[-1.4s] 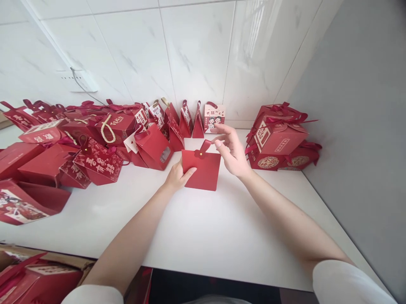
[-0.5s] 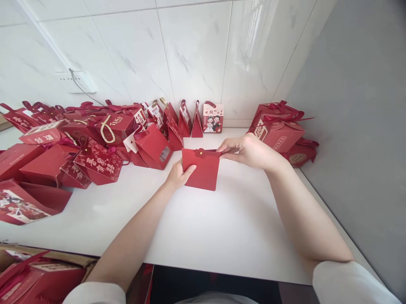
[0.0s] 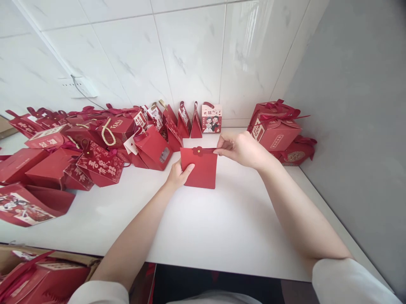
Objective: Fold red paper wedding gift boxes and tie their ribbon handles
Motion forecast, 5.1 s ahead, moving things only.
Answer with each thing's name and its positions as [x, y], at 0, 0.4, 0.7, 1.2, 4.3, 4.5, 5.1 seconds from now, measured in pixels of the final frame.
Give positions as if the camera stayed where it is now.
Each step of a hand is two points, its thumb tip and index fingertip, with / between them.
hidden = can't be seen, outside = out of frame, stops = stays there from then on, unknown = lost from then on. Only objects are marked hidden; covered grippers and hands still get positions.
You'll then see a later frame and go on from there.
red gift box with flower clasp: [199, 168] [199, 168] [201, 168] [201, 165] hidden outside outside
red gift box with clear window: [152, 149] [152, 149] [152, 149] [152, 149] [152, 149] [152, 149] [165, 153]
left hand: [192, 165]/[192, 160] [192, 165]/[192, 162] [192, 164]/[191, 161] [202, 175]/[203, 161] unknown
right hand: [216, 151]/[216, 151] [217, 154]/[220, 155] [217, 153]/[218, 152] [212, 153]/[221, 156] [194, 178]/[194, 180] stops

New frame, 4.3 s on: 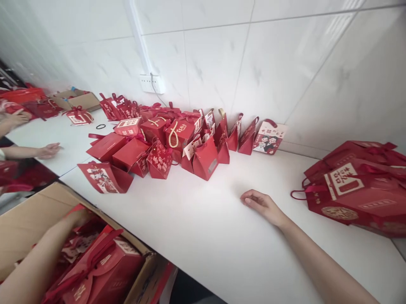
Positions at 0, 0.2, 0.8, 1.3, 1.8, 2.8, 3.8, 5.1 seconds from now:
red gift box with clear window: [206, 159] [206, 159] [221, 166] [237, 175] [248, 168] [253, 174] [257, 172] [261, 172]
right hand: [246, 199]/[243, 200] [246, 198]/[243, 199] [247, 198]/[243, 198] [270, 175]/[264, 175] [262, 155]/[254, 148] [255, 158]/[247, 149] [280, 161]/[275, 159] [269, 161]/[267, 161]

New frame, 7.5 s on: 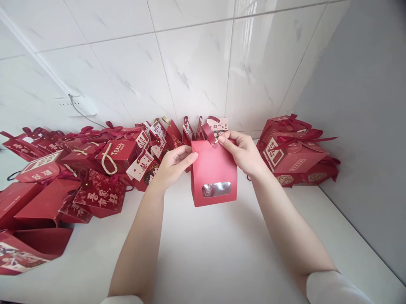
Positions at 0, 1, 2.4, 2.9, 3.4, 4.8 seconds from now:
red gift box with clear window: [214, 173] [216, 147] [213, 155] [209, 153] [204, 157] [209, 166]
left hand: [200, 155]/[202, 154] [210, 165]/[197, 160] [205, 158]/[192, 168] [200, 158]/[194, 168] [199, 155]/[192, 166] [202, 162]/[197, 172]
right hand: [219, 138]/[218, 147] [248, 123]/[243, 123] [223, 155]/[234, 167] [217, 154]/[228, 167] [212, 155]/[227, 163] [213, 148]/[226, 161]

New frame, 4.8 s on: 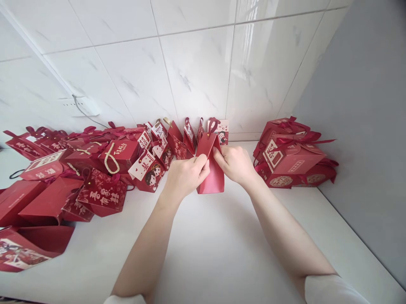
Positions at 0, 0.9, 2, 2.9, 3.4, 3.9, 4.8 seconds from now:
red gift box with clear window: [210, 165] [206, 151] [199, 157] [197, 158] [204, 172] [205, 175] [204, 154]
left hand: [203, 162]/[198, 171] [197, 155]/[191, 167] [201, 155]/[191, 167] [183, 144]/[189, 143] [203, 158]/[200, 168] [199, 159]/[192, 168] [198, 153]/[192, 164]
right hand: [214, 149]/[227, 161] [211, 151]/[225, 161] [198, 167]/[202, 171] [208, 149]/[209, 161] [202, 165]/[207, 174] [205, 163]/[209, 164] [209, 152]/[214, 160]

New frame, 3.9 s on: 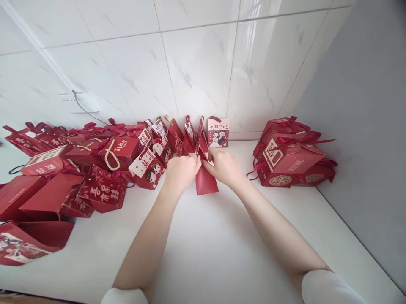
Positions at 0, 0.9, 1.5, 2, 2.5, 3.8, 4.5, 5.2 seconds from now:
red gift box with clear window: [205, 173] [204, 152] [208, 140] [210, 153] [214, 150] [212, 147] [207, 142] [212, 147]
left hand: [199, 157]/[192, 166] [198, 151]/[193, 162] [199, 152]/[194, 162] [199, 151]/[197, 160] [210, 154]/[206, 135] [202, 146]/[197, 126] [200, 144]/[190, 122] [203, 151]/[201, 139]
right hand: [206, 160]/[209, 162] [209, 150]/[215, 159] [213, 147]/[225, 155] [218, 147]/[228, 159] [239, 128]/[223, 132] [221, 140]/[222, 122] [217, 140]/[225, 119] [216, 146]/[216, 135]

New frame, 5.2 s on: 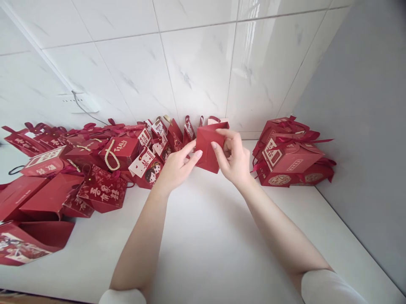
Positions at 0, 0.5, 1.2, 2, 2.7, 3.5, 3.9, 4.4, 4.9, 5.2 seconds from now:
red gift box with clear window: [211, 147] [221, 142] [216, 139] [203, 179] [203, 179] [202, 181] [202, 181] [202, 181] [200, 184] [198, 182]
left hand: [202, 151]/[201, 139] [210, 159]/[202, 143] [192, 148]/[198, 141] [202, 168]/[205, 167] [198, 164]/[204, 162] [202, 168]/[205, 172] [207, 162]/[211, 164] [208, 161]/[211, 157] [207, 164]/[214, 162] [203, 170]/[209, 158]
right hand: [215, 146]/[216, 135] [210, 163]/[210, 161] [244, 126]/[243, 118] [213, 168]/[201, 161] [224, 165]/[219, 164] [222, 166]/[221, 166] [218, 162]/[217, 162] [216, 165]/[216, 166] stops

